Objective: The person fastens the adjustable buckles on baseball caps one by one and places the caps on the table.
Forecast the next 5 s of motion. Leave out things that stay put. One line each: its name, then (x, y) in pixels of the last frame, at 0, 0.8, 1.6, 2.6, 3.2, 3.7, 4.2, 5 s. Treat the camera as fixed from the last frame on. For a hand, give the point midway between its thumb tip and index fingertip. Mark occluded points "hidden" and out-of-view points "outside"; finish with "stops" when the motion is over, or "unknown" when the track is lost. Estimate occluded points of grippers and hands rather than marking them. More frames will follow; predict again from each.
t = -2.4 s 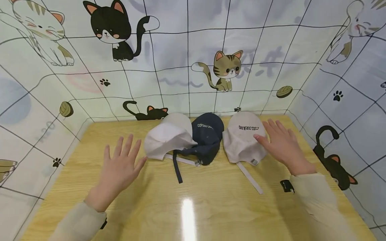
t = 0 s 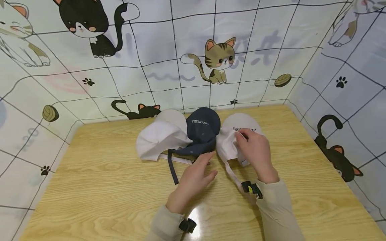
pale pink Colorado baseball cap: (239, 141) (231, 160) (218, 150) (208, 141) (201, 137) (197, 134) (200, 135) (205, 131)
left hand: (218, 162) (214, 158) (199, 152) (181, 143) (175, 142) (173, 139) (185, 144) (180, 146)
right hand: (239, 133) (230, 139) (219, 137) (205, 155) (212, 143) (224, 137) (221, 141) (225, 140)

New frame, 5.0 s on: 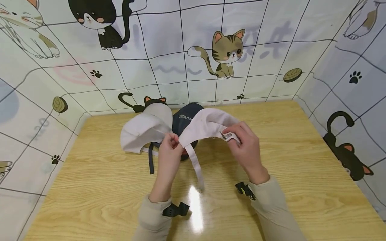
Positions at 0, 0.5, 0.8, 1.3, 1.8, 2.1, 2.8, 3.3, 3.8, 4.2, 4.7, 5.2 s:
pale pink Colorado baseball cap: (210, 125) (209, 121) (210, 122) (208, 124) (205, 124) (203, 126) (200, 127) (206, 129) stops
left hand: (185, 140) (191, 137) (208, 152) (208, 162) (202, 144) (204, 144) (197, 137) (205, 141) (200, 137) (199, 137) (199, 137) (195, 138)
right hand: (231, 134) (229, 129) (228, 128) (225, 129) (225, 130) (222, 132) (218, 142) (222, 145) (213, 148) (214, 141) (209, 148) (211, 144)

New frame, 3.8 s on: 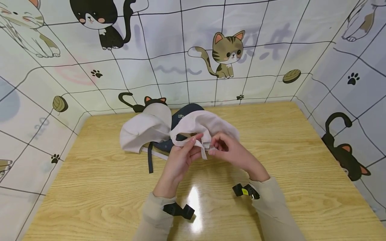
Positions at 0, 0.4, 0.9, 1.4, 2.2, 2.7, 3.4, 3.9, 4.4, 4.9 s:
left hand: (200, 137) (199, 137) (199, 137) (195, 138) (202, 145) (210, 145) (200, 139) (198, 139) stops
right hand: (213, 148) (213, 141) (209, 148) (210, 144) (213, 139) (209, 139) (217, 135) (212, 139) (208, 141) (207, 142)

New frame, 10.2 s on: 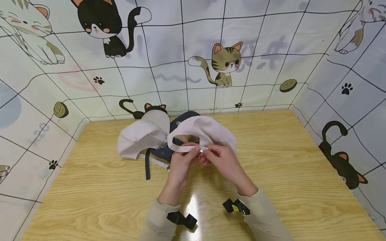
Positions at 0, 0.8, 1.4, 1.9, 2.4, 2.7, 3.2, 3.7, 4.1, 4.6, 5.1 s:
left hand: (200, 147) (200, 143) (204, 144) (207, 147) (209, 147) (211, 148) (207, 146) (199, 144) (183, 137) (176, 140) (171, 140)
right hand: (204, 154) (206, 154) (206, 156) (207, 154) (211, 155) (213, 156) (208, 154) (209, 157) (213, 157) (214, 160) (210, 166)

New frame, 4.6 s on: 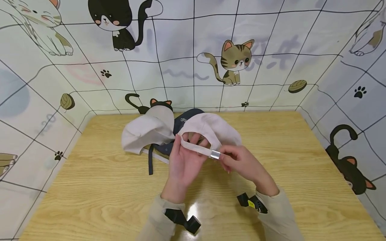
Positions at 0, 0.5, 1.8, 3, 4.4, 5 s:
left hand: (184, 138) (179, 137) (216, 145) (208, 141) (213, 143) (210, 141)
right hand: (221, 159) (218, 165) (216, 153) (218, 149) (221, 160) (215, 154)

